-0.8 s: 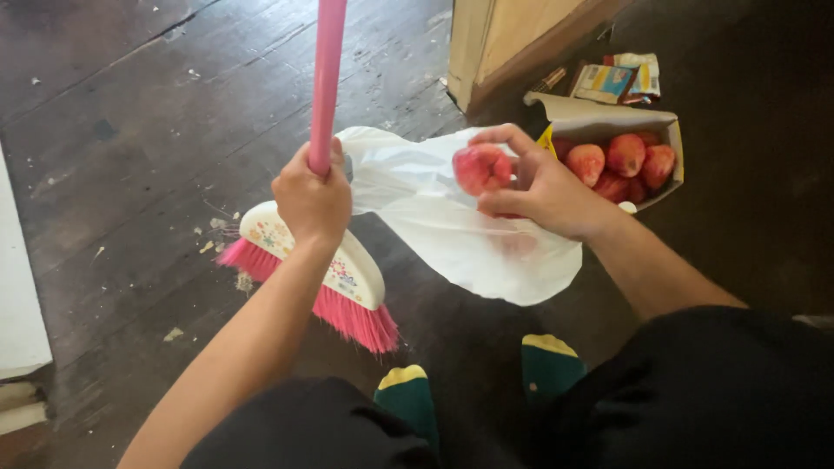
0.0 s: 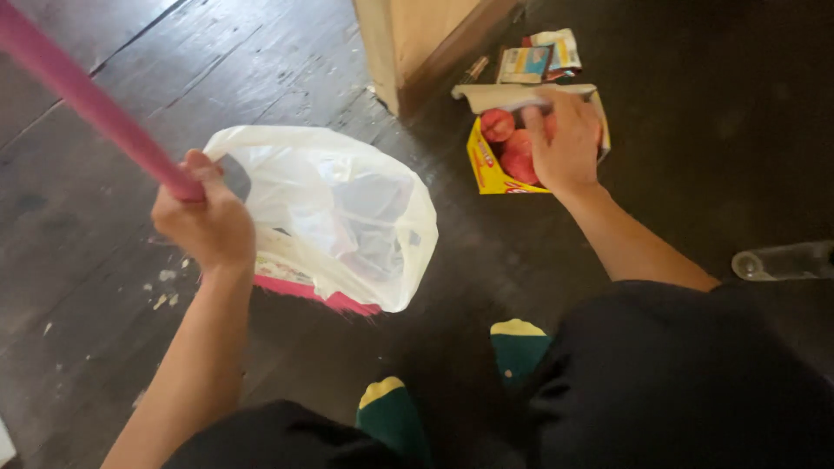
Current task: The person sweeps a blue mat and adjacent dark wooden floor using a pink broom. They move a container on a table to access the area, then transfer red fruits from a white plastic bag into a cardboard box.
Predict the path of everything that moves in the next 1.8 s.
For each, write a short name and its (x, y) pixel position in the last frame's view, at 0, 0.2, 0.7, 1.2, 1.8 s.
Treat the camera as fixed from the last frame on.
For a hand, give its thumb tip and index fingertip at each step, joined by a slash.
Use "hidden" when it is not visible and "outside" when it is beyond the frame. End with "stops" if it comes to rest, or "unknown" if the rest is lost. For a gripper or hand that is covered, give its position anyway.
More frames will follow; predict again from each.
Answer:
pink broom: (163, 169) (182, 167) (210, 158) (211, 152) (197, 151)
white plastic bag: (332, 215) (340, 206) (348, 201) (354, 195) (351, 184)
red fruit: (496, 125) (496, 125) (477, 120) (451, 119) (451, 119)
yellow cardboard box of red fruits: (532, 143) (532, 143) (518, 129) (493, 127) (493, 127)
bunch of empty sachets: (540, 59) (540, 59) (540, 59) (540, 59) (522, 41)
left hand: (197, 163)/(205, 161) (216, 165)/(222, 159) (241, 146)/(255, 165) (246, 142)/(258, 157) (237, 137)/(248, 155)
right hand: (532, 115)/(539, 95) (577, 150)/(642, 128) (498, 171)/(577, 127) (577, 96)/(624, 83) (521, 61)/(535, 63)

